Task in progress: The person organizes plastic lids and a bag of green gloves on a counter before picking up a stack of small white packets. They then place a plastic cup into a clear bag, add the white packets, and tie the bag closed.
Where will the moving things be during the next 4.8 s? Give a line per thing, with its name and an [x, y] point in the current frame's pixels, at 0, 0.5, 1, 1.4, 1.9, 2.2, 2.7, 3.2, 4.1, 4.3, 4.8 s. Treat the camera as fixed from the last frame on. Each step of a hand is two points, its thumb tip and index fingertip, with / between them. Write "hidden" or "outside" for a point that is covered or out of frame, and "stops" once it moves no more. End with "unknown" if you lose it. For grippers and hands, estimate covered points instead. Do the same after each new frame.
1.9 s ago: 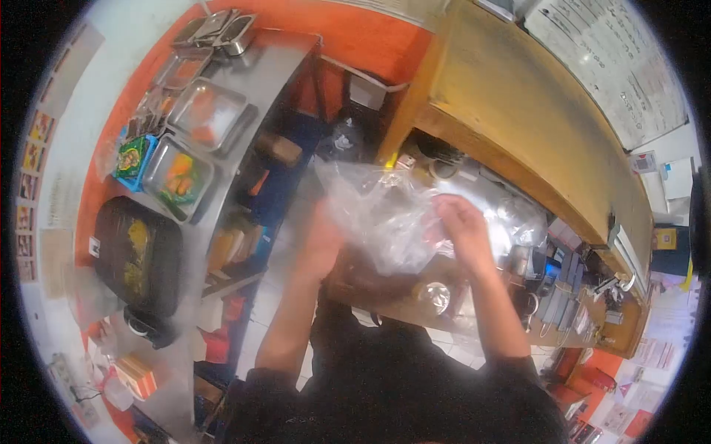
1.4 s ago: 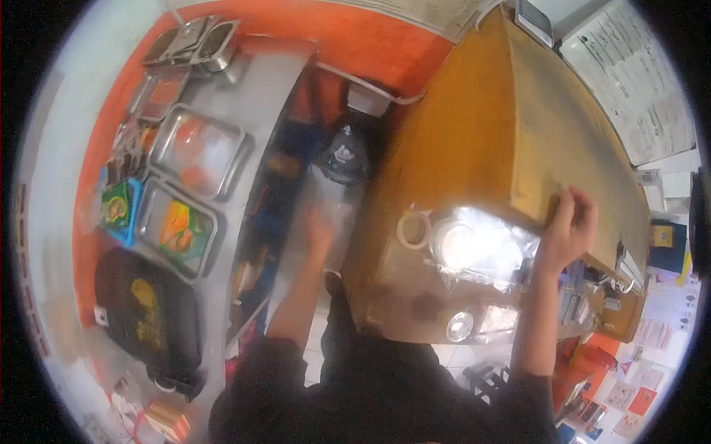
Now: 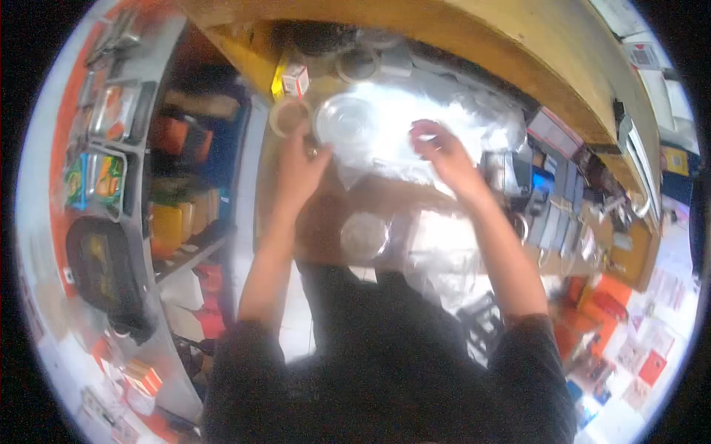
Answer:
stack of clear plastic lids: [348, 124] [356, 116] [404, 100] [412, 81] hidden hidden hidden hidden hidden hidden hidden
left hand: [326, 146]/[305, 125] [335, 134]/[324, 122] [399, 122]/[373, 97] [362, 120]/[353, 108] [330, 171]/[326, 167] stops
right hand: [414, 142]/[414, 130] [367, 127]/[378, 117] [418, 102]/[420, 96] [424, 89]/[423, 81] unknown

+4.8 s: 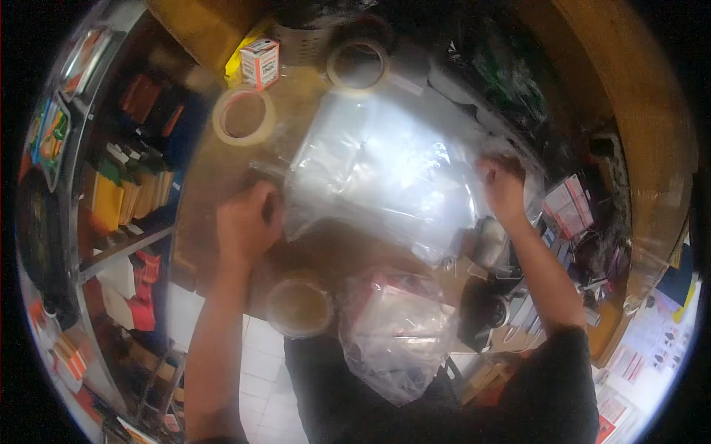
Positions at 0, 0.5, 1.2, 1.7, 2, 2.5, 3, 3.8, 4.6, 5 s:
green pack of disposable gloves: [505, 75] [504, 64] [507, 61] [499, 63] [505, 63] [505, 63] [509, 63] [530, 60] [493, 55] [492, 61]
left hand: [274, 205]/[271, 197] [273, 202]/[271, 198] [273, 198]/[270, 200] [268, 201]/[269, 198] [267, 198]/[267, 195] [269, 203]/[266, 196] [272, 203]/[267, 197] [270, 198]/[269, 197] [270, 201]/[268, 197] [274, 188]/[269, 169]
right hand: [485, 170]/[482, 165] [496, 89]/[521, 68] [507, 91]/[524, 65] [508, 82]/[525, 61] [570, 73]/[591, 66] [494, 41]/[504, 7] [523, 86]/[530, 54] [583, 72]/[597, 63] [503, 42]/[498, 37] [515, 68]/[524, 51]

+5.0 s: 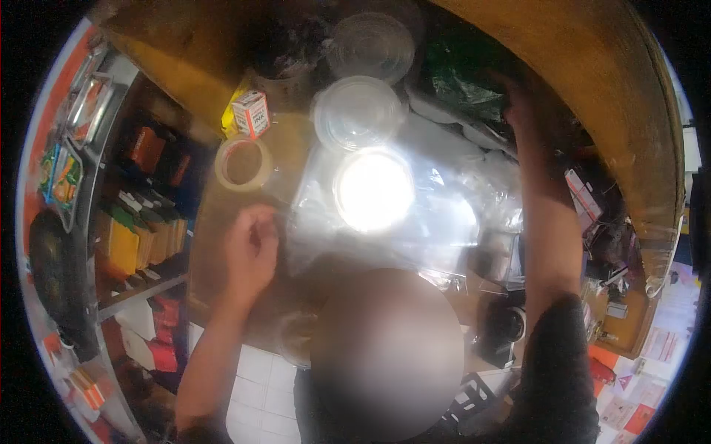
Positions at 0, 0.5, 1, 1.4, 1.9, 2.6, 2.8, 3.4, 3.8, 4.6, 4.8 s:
stack of clear plastic lids: [372, 47] [372, 47] [372, 47] [372, 47] [372, 47] [329, 1] [329, 0] outside outside outside outside
clear round plastic lid: [373, 190] [376, 193] [379, 130] [356, 97] [391, 59] [397, 20] [393, 19] hidden hidden hidden hidden
clear round plastic lid: [359, 114] [359, 114] [359, 114] [343, 89] [373, 47] [382, 14] [379, 13] hidden hidden hidden hidden
green pack of disposable gloves: [467, 75] [452, 61] stops
left hand: [276, 228]/[270, 211] [348, 182]/[316, 121] [347, 118]/[296, 101] [345, 125]/[317, 103] [328, 141]/[302, 104] [303, 158]/[292, 132] [306, 162]/[297, 136] [291, 170]/[284, 143] [281, 173]/[273, 150] [236, 221]/[232, 203] [232, 224]/[228, 206]
right hand: [491, 77]/[496, 58] [383, 207]/[405, 163] [401, 126]/[405, 109] [381, 99]/[418, 91] [392, 56]/[417, 33] [431, 16]/[430, 8] [402, 12]/[401, 12] [366, 15]/[367, 11] [403, 28]/[403, 12] [334, 16]/[340, 4] [346, 14]/[343, 11]

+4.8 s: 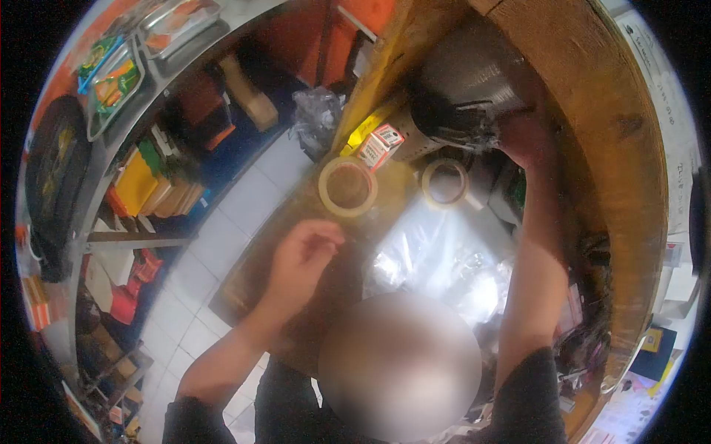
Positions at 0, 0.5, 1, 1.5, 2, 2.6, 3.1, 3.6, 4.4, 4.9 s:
stack of clear plastic lids: [475, 73] [473, 75] [476, 80] [465, 80] [551, 108] [521, 115] [519, 109] [513, 111] [519, 105] [519, 105]
left hand: [332, 247]/[334, 228] [345, 246]/[347, 228] [339, 247]/[340, 229] [351, 243]/[351, 226] [313, 241]/[313, 224] [302, 239]/[300, 224] [301, 238]/[297, 224] [304, 245]/[298, 230] [303, 245]/[300, 234] [357, 274]/[360, 262]
right hand: [490, 107]/[482, 97] [521, 84]/[499, 71] [485, 120]/[493, 102] [469, 108]/[478, 92] [542, 114]/[543, 104] [504, 114]/[504, 106] [539, 131]/[541, 124] [522, 134]/[524, 130] [538, 134]/[544, 121] [553, 144]/[561, 130]

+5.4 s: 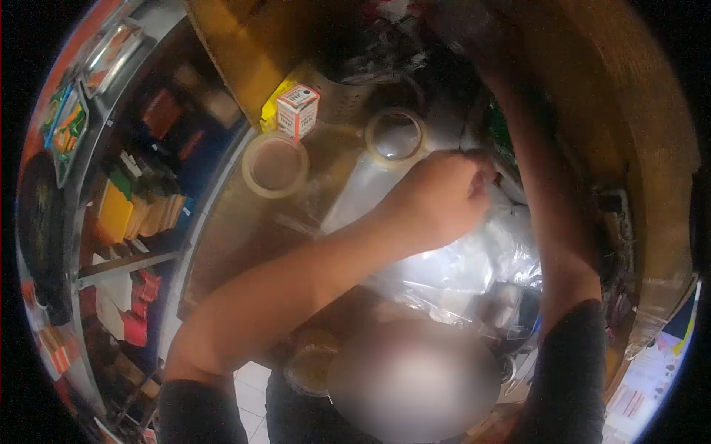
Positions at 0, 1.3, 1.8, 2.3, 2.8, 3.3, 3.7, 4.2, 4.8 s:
stack of clear plastic lids: [461, 22] [474, 42] stops
green pack of disposable gloves: [505, 128] [519, 201] [380, 231] [426, 244] [476, 257] [277, 284] [334, 298] [446, 388] [447, 227]
crumpled green plastic packet: hidden hidden hidden [574, 160] [564, 156] [553, 151] [576, 186] hidden hidden
left hand: [482, 193]/[483, 180] [527, 223]/[504, 180] [360, 264]/[338, 201] [402, 278]/[381, 210] [441, 291]/[410, 205] [246, 336]/[214, 271] [290, 336]/[277, 270] [383, 385]/[364, 306] [434, 219]/[425, 201]
right hand: [461, 42]/[466, 24] [516, 201]/[507, 183] [515, 118]/[526, 98] [607, 187]/[614, 179] [555, 154]/[538, 126] [563, 141]/[573, 134] [605, 193]/[602, 181] [482, 320]/[457, 311] [476, 239]/[478, 199]

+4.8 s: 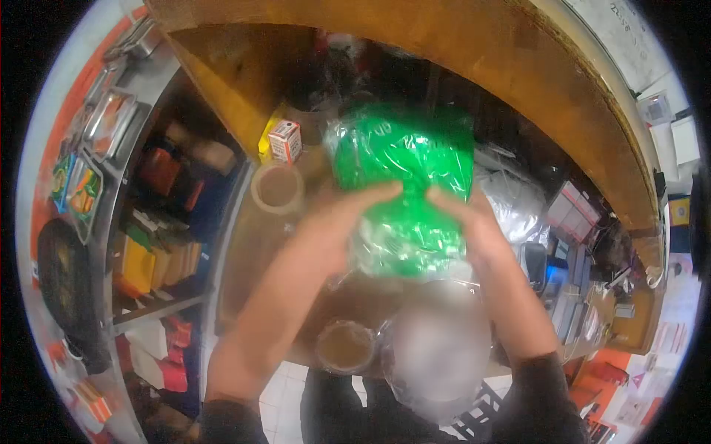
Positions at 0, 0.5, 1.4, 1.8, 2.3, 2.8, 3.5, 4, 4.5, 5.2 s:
green pack of disposable gloves: [405, 189] [335, 243] [404, 125] [398, 130] [387, 133] [390, 146] stops
small pack of clear zip bags: [406, 129] [403, 127] [422, 210] stops
left hand: [395, 186]/[392, 179] [314, 247]/[311, 219] [379, 113]/[369, 101] [379, 121]/[362, 109] [391, 189]/[386, 149] [362, 182]/[362, 133] [348, 153]/[345, 124] [286, 239]/[292, 220] [266, 327]/[265, 321] [310, 355]/[306, 346]
right hand: [431, 191]/[432, 166] [409, 123]/[423, 132] [430, 212]/[446, 205] [402, 166]/[418, 140] [417, 83]/[423, 63] [363, 48]/[367, 41] [341, 65]/[340, 55] [511, 99]/[514, 78] [520, 106]/[527, 93] [595, 145]/[597, 135]

